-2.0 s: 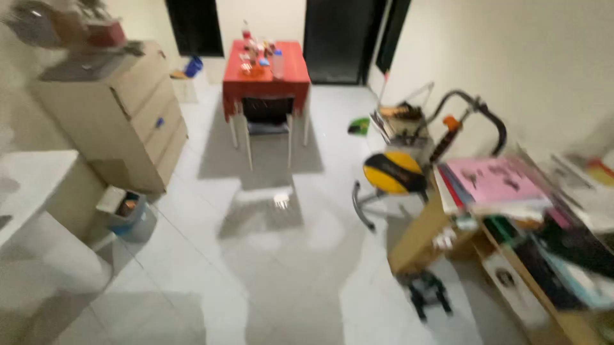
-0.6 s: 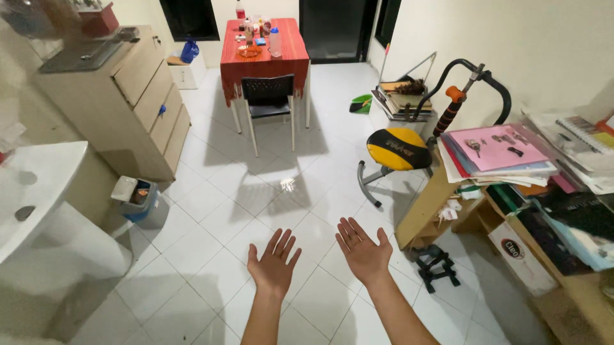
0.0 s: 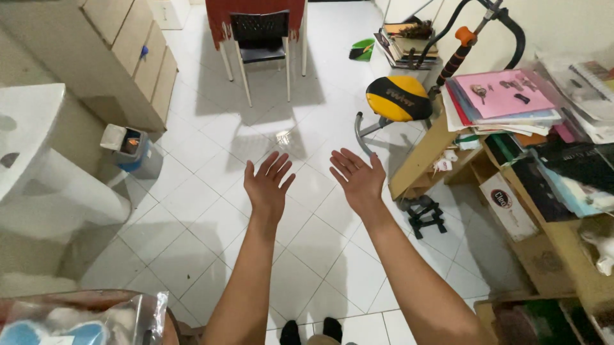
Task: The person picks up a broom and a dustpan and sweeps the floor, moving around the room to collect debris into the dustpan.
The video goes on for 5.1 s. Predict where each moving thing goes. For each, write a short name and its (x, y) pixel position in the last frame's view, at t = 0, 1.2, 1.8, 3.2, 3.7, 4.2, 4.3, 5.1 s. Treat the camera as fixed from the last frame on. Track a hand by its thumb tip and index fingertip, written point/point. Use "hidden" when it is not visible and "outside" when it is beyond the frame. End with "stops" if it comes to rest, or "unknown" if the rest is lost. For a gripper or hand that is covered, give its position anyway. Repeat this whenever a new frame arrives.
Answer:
left hand: (250, 164)/(279, 154) (257, 187)/(274, 192) (288, 86)/(301, 93) outside outside outside outside outside
right hand: (374, 155)/(343, 152) (341, 177)/(325, 181) (349, 91)/(336, 97) outside outside outside outside outside

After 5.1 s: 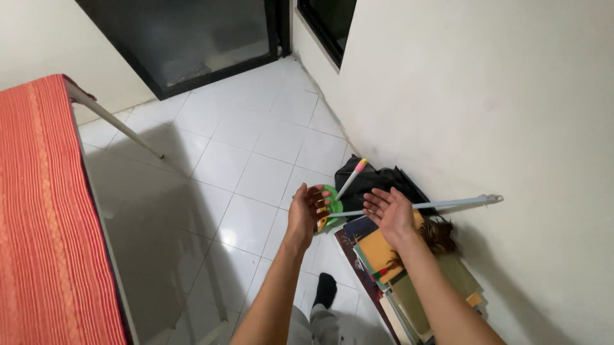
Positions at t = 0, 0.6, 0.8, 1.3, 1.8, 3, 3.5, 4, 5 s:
green long-handled dustpan: (334, 199) (334, 199) (334, 199) (322, 194) (320, 192) (326, 203) (312, 186) (256, 191) (225, 236)
broom with black bristles and grey handle: (418, 206) (418, 206) (418, 206) (418, 206) (418, 206) (400, 202) (356, 160) (287, 163) (230, 160)
left hand: (303, 185)/(323, 188) (325, 155)/(340, 162) (334, 154)/(346, 161) (366, 161)/(367, 150) (365, 161)/(367, 155) (375, 162)/(374, 156) (316, 145)/(312, 143) (228, 168)/(223, 179) (155, 224)/(160, 237)
right hand: (393, 189)/(375, 192) (382, 159)/(372, 164) (367, 163)/(372, 158) (373, 161)/(369, 157) (381, 167)/(379, 166) (414, 206)/(414, 208) (372, 151)/(372, 152) (301, 148)/(302, 145) (253, 151)/(254, 153)

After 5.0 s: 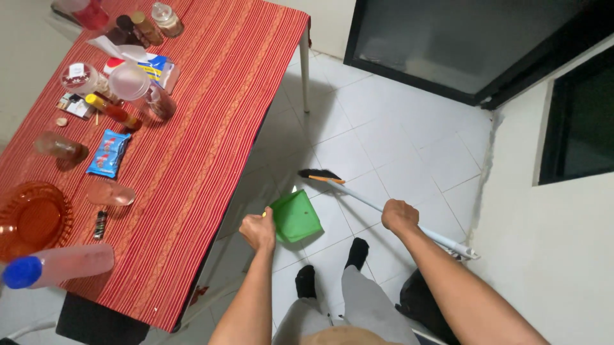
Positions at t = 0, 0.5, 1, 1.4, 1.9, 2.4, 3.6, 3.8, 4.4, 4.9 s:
green long-handled dustpan: (294, 217) (332, 182) (327, 135) (304, 105) (325, 84) (348, 74) (340, 72) (343, 71) (348, 63) (367, 36)
broom with black bristles and grey handle: (365, 200) (371, 163) (367, 132) (362, 92) (386, 50) (389, 54) (408, 58) (402, 65) (384, 83) (417, 55)
left hand: (268, 207)/(262, 217) (292, 179)/(286, 190) (300, 131)/(297, 137) (298, 113)/(293, 120) (318, 95)/(316, 101) (343, 80)/(339, 91) (332, 89)/(325, 91) (331, 86)/(324, 87) (333, 73)/(326, 75) (351, 48)/(346, 50)
right hand: (393, 215)/(391, 215) (404, 190)/(401, 194) (395, 159)/(398, 162) (383, 124)/(387, 127) (410, 83)/(410, 90) (407, 87)/(409, 90) (427, 93)/(428, 95) (423, 102)/(424, 105) (422, 115)/(421, 119) (433, 88)/(431, 95)

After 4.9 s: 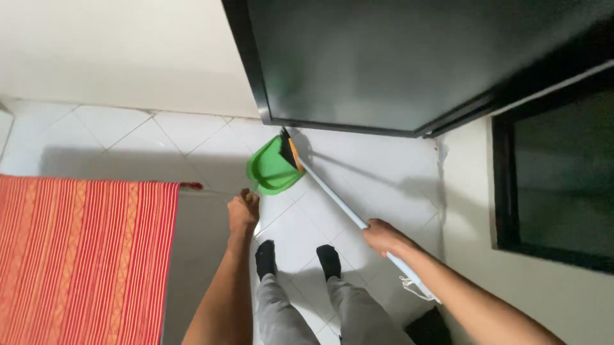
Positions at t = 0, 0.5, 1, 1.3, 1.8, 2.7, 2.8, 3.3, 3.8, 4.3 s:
green long-handled dustpan: (272, 168) (281, 169) (275, 171) (273, 171) (275, 157) (262, 139) (260, 139) (268, 138) (334, 142) (368, 143)
broom with black bristles and grey handle: (338, 201) (354, 192) (356, 192) (312, 212) (326, 202) (309, 171) (299, 174) (315, 183) (419, 179) (425, 179)
left hand: (254, 196)/(250, 192) (255, 172)/(250, 165) (251, 171)/(246, 166) (246, 171)/(242, 165) (235, 156)/(232, 153) (229, 134)/(226, 132) (231, 134)/(227, 131) (241, 132)/(238, 130) (309, 134)/(306, 131) (340, 139)/(336, 137)
right hand: (368, 234)/(368, 235) (360, 235)/(364, 235) (357, 234)/(362, 235) (322, 256)/(329, 259) (344, 253)/(349, 256) (316, 216)/(321, 217) (312, 220)/(316, 221) (339, 234)/(343, 233) (413, 215)/(413, 222) (406, 217)/(405, 223)

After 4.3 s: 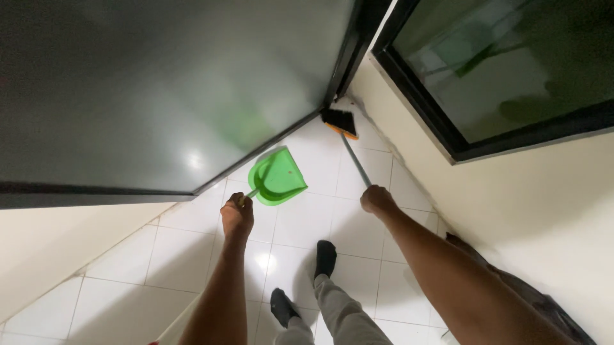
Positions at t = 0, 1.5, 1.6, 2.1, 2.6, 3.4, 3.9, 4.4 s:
green long-handled dustpan: (276, 177) (298, 176) (299, 178) (300, 172) (302, 181) (290, 191) (316, 210) (336, 224)
broom with black bristles and grey handle: (354, 158) (371, 208) (361, 222) (369, 215) (406, 218) (335, 254) (432, 257) (438, 274)
left hand: (247, 197)/(244, 194) (278, 181)/(273, 178) (279, 182)/(274, 178) (277, 181)/(273, 177) (278, 182)/(273, 179) (262, 195)/(259, 193) (288, 218)/(284, 218) (301, 218)/(296, 212)
right hand: (363, 205)/(367, 209) (404, 271)/(406, 260) (387, 268)/(392, 267) (395, 255)/(399, 263) (416, 266)/(422, 266) (357, 288)/(361, 295) (419, 321)/(423, 317) outside

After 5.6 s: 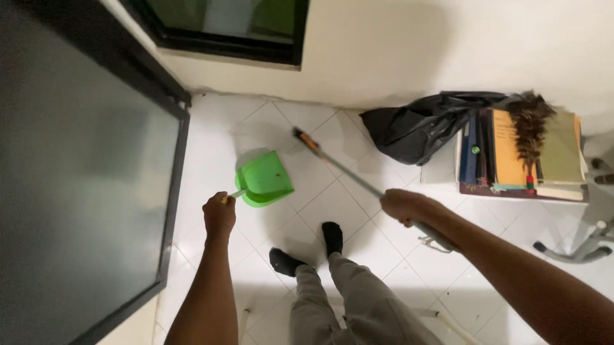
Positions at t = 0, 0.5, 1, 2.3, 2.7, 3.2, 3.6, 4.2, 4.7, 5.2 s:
green long-handled dustpan: (263, 179) (298, 167) (290, 170) (214, 219) (213, 222) (206, 233) (198, 268) (190, 299) (188, 325) (203, 335)
broom with black bristles and grey handle: (359, 180) (380, 173) (340, 215) (235, 117) (262, 159) (260, 192) (224, 155) (238, 240) (209, 278) (230, 269)
left hand: (230, 196)/(226, 195) (265, 176)/(260, 174) (263, 174)/(257, 172) (207, 257)/(204, 260) (203, 263)/(201, 265) (200, 280)/(199, 282) (197, 318)/(198, 320) (196, 338)/(196, 341) outside outside
right hand: (387, 209)/(389, 212) (400, 210)/(404, 208) (376, 232)/(381, 238) (279, 135)/(283, 126) (310, 167)/(313, 160) (305, 182)/(304, 178) (267, 164)/(272, 157) (284, 223)/(275, 212) (266, 247)/(255, 234) (250, 246)/(251, 241)

